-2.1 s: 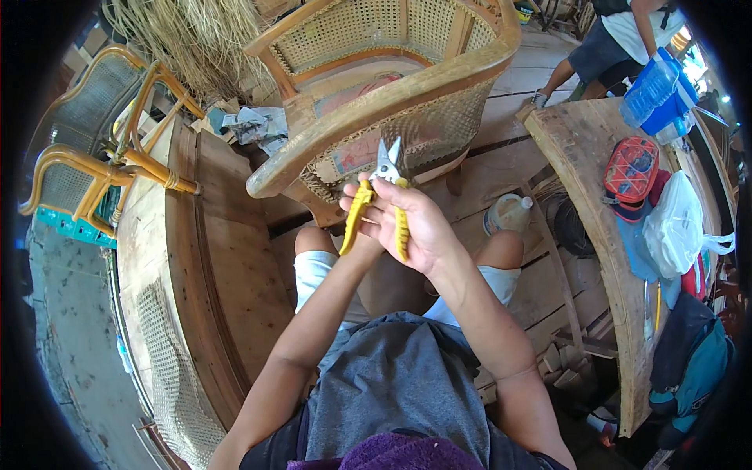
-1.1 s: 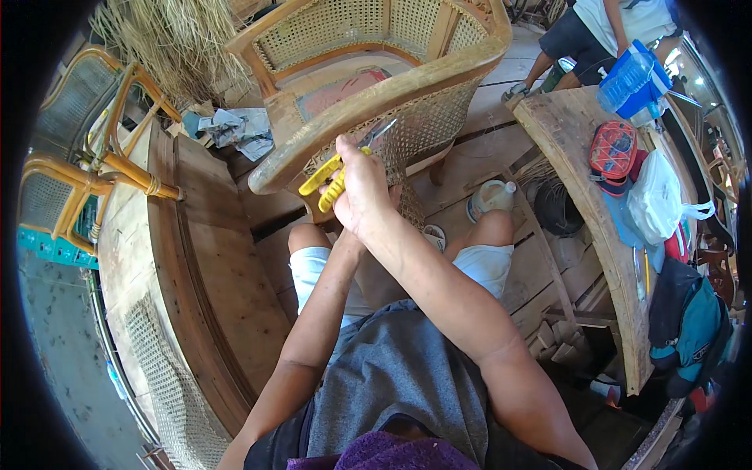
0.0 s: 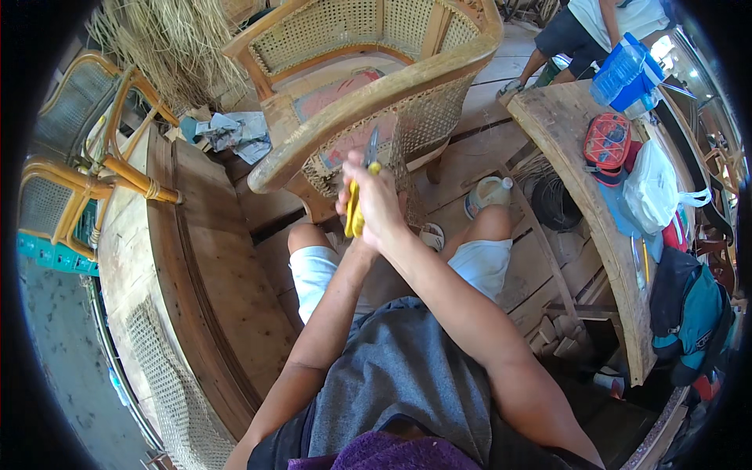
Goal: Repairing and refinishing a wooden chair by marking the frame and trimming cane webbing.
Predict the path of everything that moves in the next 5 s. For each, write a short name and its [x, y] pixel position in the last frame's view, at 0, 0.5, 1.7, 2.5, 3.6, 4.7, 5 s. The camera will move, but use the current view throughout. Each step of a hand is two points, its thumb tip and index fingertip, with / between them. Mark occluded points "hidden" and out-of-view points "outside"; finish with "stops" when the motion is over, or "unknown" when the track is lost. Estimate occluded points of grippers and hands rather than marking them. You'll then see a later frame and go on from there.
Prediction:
yellow-handled snips: [364, 182] [369, 140] [391, 140] [407, 132] [442, 264] [471, 236] [449, 142]
loose strip of cane webbing: [402, 176] [414, 158] [424, 182] [428, 178] [432, 183] [399, 192] [420, 216]
left hand: [403, 195]/[387, 178] [415, 208]/[407, 196] [433, 224]/[419, 216] [430, 244]/[429, 224] [430, 150]/[422, 150] [411, 150]/[405, 138] [439, 169]/[427, 149]
right hand: [352, 160]/[349, 161] [374, 112]/[362, 121] [381, 123]/[383, 121] [405, 107]/[401, 110] [436, 275]/[432, 261] [458, 247]/[454, 230] [452, 137]/[427, 137]

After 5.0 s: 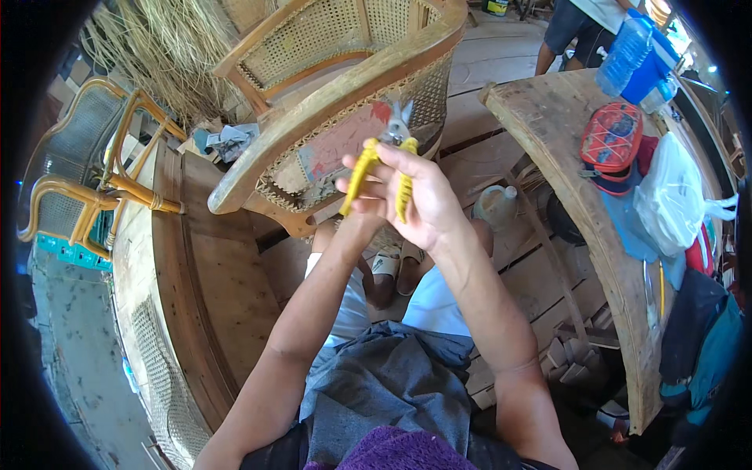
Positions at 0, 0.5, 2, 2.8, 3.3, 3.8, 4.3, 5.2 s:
yellow-handled snips: [388, 153] [385, 131] [420, 134] [412, 110] [410, 125] [420, 99] [429, 94] [497, 145]
loose strip of cane webbing: [385, 233] [420, 144] [411, 243] [434, 160] [433, 173] [435, 177] [419, 165] [462, 168]
left hand: [406, 181]/[393, 160] [407, 183]/[395, 159] [437, 201]/[428, 161] [444, 202]/[442, 179] [437, 208]/[434, 189] [447, 202]/[440, 184] [456, 206]/[450, 177] [248, 205]/[220, 190]
right hand: [387, 147]/[365, 149] [378, 113]/[361, 123] [406, 123]/[398, 113] [402, 103]/[411, 86] [394, 121]/[395, 117] [408, 90]/[409, 83] [417, 87]/[418, 83] [477, 148]/[491, 133]

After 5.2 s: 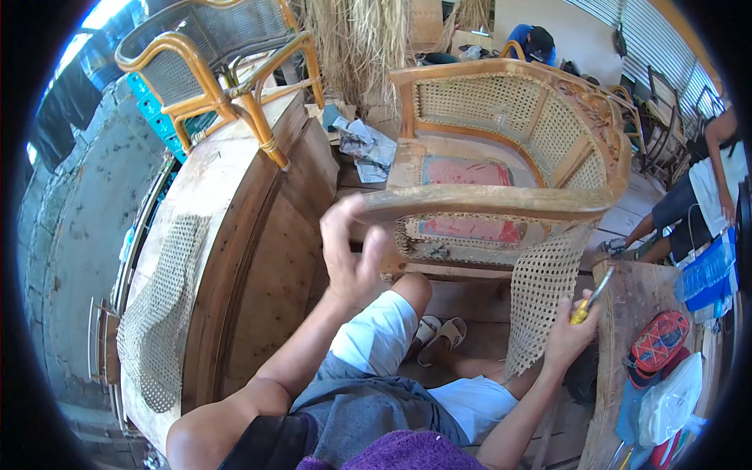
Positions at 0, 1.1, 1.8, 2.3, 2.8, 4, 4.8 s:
yellow-handled snips: [584, 305] [574, 164] [417, 145] [476, 290] [456, 334] [448, 183] [462, 214]
wooden cane armchair: [499, 182] [499, 182] [463, 143] [450, 148] stops
loose strip of cane webbing: [543, 294] [543, 294] [543, 294] [543, 294] [368, 242] [459, 234] [475, 281]
left hand: [385, 235]/[370, 206] [326, 101]/[335, 105] [318, 101]/[314, 103] [299, 222]/[285, 216] [394, 186]/[391, 181] [459, 258]/[457, 245] [471, 276]/[476, 255]
right hand: [570, 300]/[585, 294] [552, 161]/[565, 138] [433, 147]/[429, 125] [469, 301]/[478, 283] [444, 346]/[448, 346] [442, 165]/[435, 168] [456, 197]/[450, 197]

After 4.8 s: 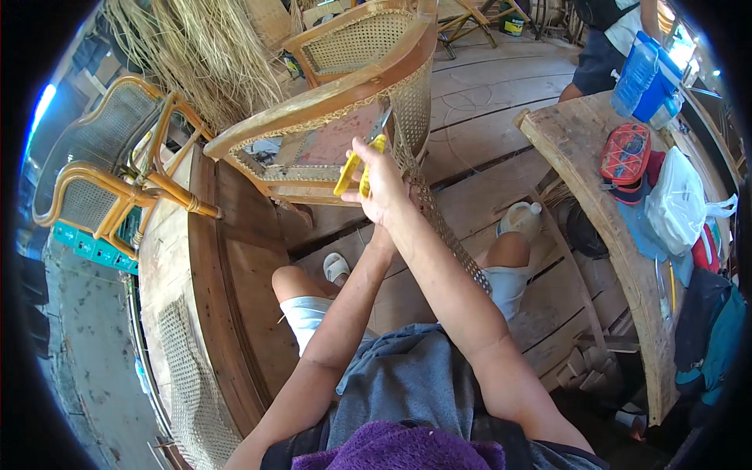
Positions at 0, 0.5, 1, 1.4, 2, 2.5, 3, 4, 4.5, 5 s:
yellow-handled snips: [370, 153] [375, 131] [383, 129] [392, 120] [493, 228] [504, 251] [509, 249] [494, 235] [472, 242] [341, 233]
wooden cane armchair: [341, 112] [341, 112] [341, 112] [341, 112] [341, 112] [341, 112] [342, 107] [349, 123] [344, 138] [344, 138]
loose strip of cane webbing: [429, 206] [413, 183] [427, 180] [424, 174] [441, 254] [364, 283] [364, 283] [364, 283] [248, 214] [278, 314]
left hand: [417, 200]/[409, 181] [423, 213]/[411, 199] [433, 213]/[425, 188] [434, 217]/[429, 202] [427, 200]/[422, 178] [407, 62]/[374, 28] [418, 61]/[387, 78] [327, 127]/[317, 125] [308, 192]/[287, 185] [306, 242]/[304, 225]
right hand: [354, 141]/[353, 145] [366, 111]/[361, 118] [374, 112]/[368, 121] [384, 101]/[379, 109] [478, 233]/[477, 217] [493, 245]/[494, 237] [497, 247]/[497, 238] [486, 242]/[483, 231] [458, 249]/[461, 237] [340, 228]/[318, 234]

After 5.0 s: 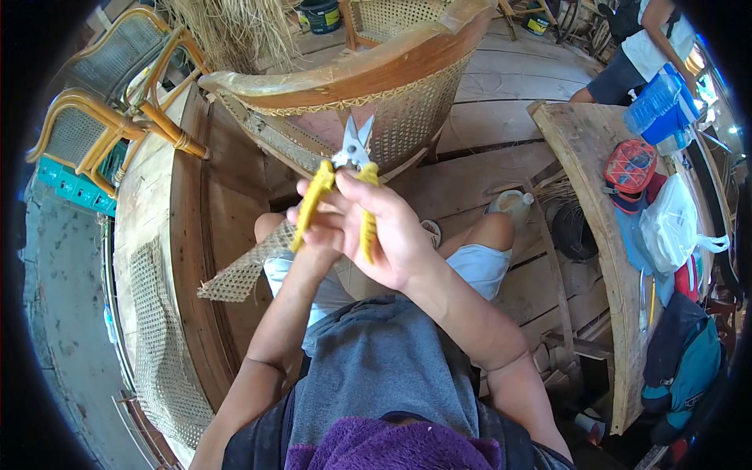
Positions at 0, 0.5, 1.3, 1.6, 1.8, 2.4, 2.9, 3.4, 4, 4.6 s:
yellow-handled snips: [347, 176] [355, 133] [362, 157] [375, 121] [375, 122] [390, 147] [403, 119] [404, 111] [419, 109] [437, 122]
loose strip of cane webbing: [259, 261] [293, 243] [313, 229] [317, 222] [314, 223] [324, 221] [327, 221] [329, 222] [342, 221] [348, 222]
left hand: [299, 188]/[301, 168] [379, 210]/[374, 184] [401, 227]/[392, 191] [401, 223]/[397, 204] [397, 227]/[392, 212] [407, 234]/[402, 215] [411, 231]/[406, 219] [411, 236]/[406, 220] [401, 238]/[415, 198] [404, 236]/[419, 200]
right hand: [347, 169]/[320, 174] [354, 112]/[345, 117] [362, 135]/[351, 143] [385, 96]/[363, 103] [382, 99]/[368, 102] [383, 131]/[374, 135] [412, 95]/[395, 100] [416, 84]/[400, 86] [420, 93]/[404, 98] [426, 108]/[421, 113]

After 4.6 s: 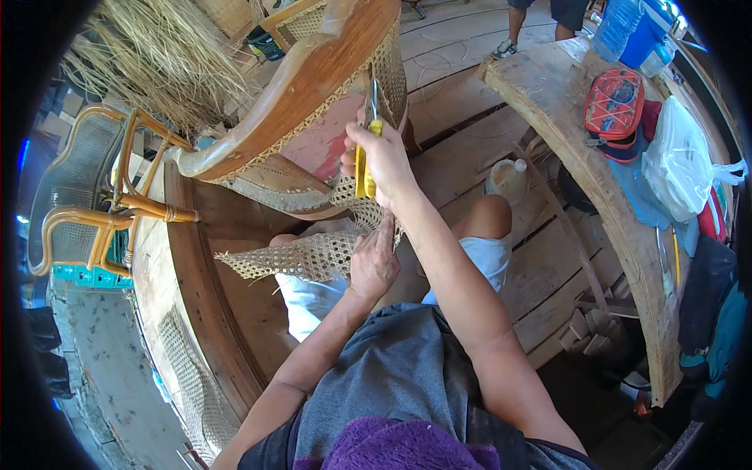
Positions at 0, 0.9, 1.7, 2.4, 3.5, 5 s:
yellow-handled snips: [370, 132] [365, 127] [376, 95] [386, 135] [391, 71] [439, 74]
wooden cane armchair: [305, 117] [305, 117] [305, 117] [305, 117] [305, 117] [331, 119]
loose strip of cane webbing: [325, 253] [336, 247] [356, 218] [359, 214] [372, 214] [273, 246]
left hand: [385, 251]/[387, 212] [386, 248]/[392, 213] [388, 248]/[397, 215] [394, 248]/[401, 217] [392, 252]/[402, 219] [203, 114]/[209, 122]
right hand: [352, 123]/[352, 127] [347, 113]/[347, 118] [366, 69]/[358, 81] [366, 144]/[369, 143] [386, 45]/[378, 57] [407, 56]/[429, 51]

